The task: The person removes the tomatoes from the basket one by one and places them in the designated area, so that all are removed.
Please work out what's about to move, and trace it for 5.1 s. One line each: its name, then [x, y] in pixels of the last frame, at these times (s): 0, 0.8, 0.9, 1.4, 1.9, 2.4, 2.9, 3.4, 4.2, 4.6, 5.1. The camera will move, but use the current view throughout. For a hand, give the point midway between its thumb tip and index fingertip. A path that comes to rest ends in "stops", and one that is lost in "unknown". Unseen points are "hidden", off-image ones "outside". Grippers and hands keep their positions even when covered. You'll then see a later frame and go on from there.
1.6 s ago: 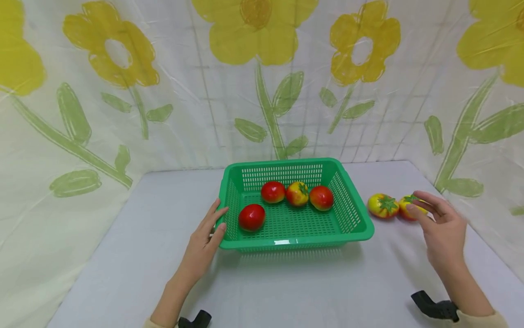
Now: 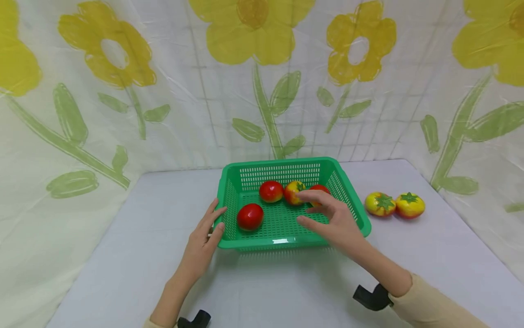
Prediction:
red and yellow tomato: [250, 217] [250, 217] [250, 217] [247, 223] [247, 225] [247, 230] [246, 231] [251, 230] [253, 230] stops
right hand: [296, 208] [250, 207] [249, 209] [248, 217] [247, 224] [247, 227] stops

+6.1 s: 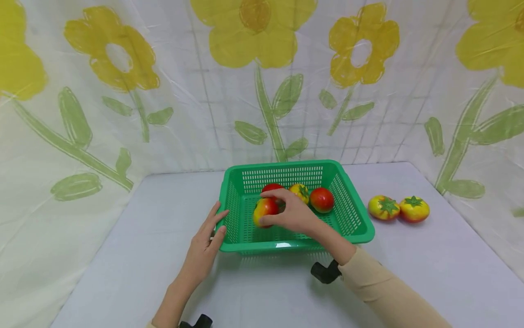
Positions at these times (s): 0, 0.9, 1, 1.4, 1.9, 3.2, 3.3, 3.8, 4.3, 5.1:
red and yellow tomato: [266, 212] [326, 197] [333, 199] [371, 203] [388, 212] [440, 201] [442, 202] [448, 206] [451, 208] [448, 204]
right hand: [256, 208] [324, 192] [332, 195] [370, 199] [388, 209] [439, 196] [442, 196] [449, 199] stops

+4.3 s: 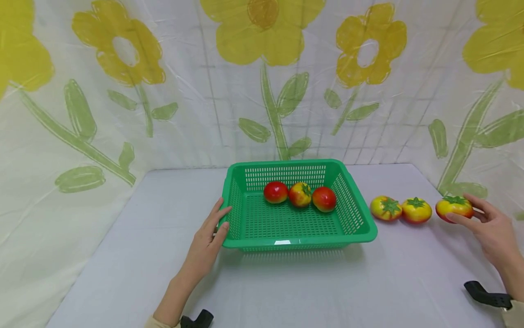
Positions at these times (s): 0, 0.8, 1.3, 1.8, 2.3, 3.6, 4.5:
red and yellow tomato: [454, 210] [451, 206] [447, 208] [438, 211] [443, 215] [441, 214] [437, 213]
right hand: [454, 202] [452, 200] [445, 202] [437, 207] [438, 207] [444, 205] [443, 202]

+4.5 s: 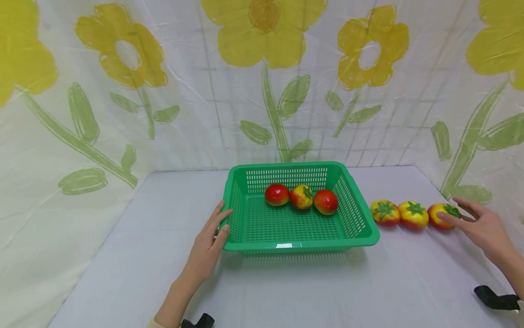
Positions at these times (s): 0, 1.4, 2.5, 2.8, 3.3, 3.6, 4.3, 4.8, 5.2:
right hand: [447, 205] [433, 198] [412, 200] [410, 200] [402, 201] [394, 202] [363, 203] [333, 206] [318, 211]

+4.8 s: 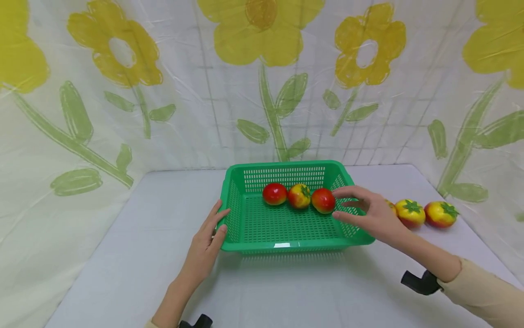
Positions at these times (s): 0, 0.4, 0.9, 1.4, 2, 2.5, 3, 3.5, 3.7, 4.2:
red and yellow tomato: [299, 196] [299, 196] [299, 196] [299, 196] [299, 196] [299, 197] [296, 202] [294, 206] [293, 207] [293, 199]
right hand: [331, 205] [316, 211] [310, 200] [301, 178] [297, 182] [297, 182] [291, 194] [286, 202] [285, 204] [285, 196]

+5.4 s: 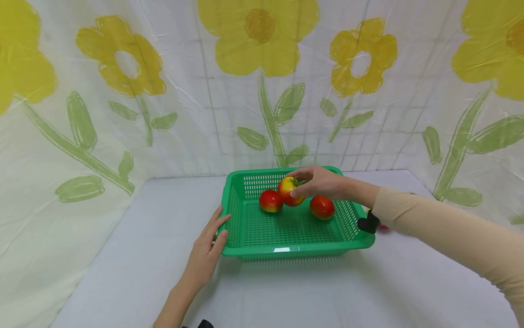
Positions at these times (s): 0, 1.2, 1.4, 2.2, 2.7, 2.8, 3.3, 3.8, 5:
red and yellow tomato: [291, 191] [314, 203] [316, 203] [328, 207] [348, 206] [354, 206] [392, 210] [400, 213] [404, 226]
right hand: [285, 188] [308, 197] [309, 198] [323, 203] [344, 201] [351, 201] [391, 204] [399, 206] [400, 219]

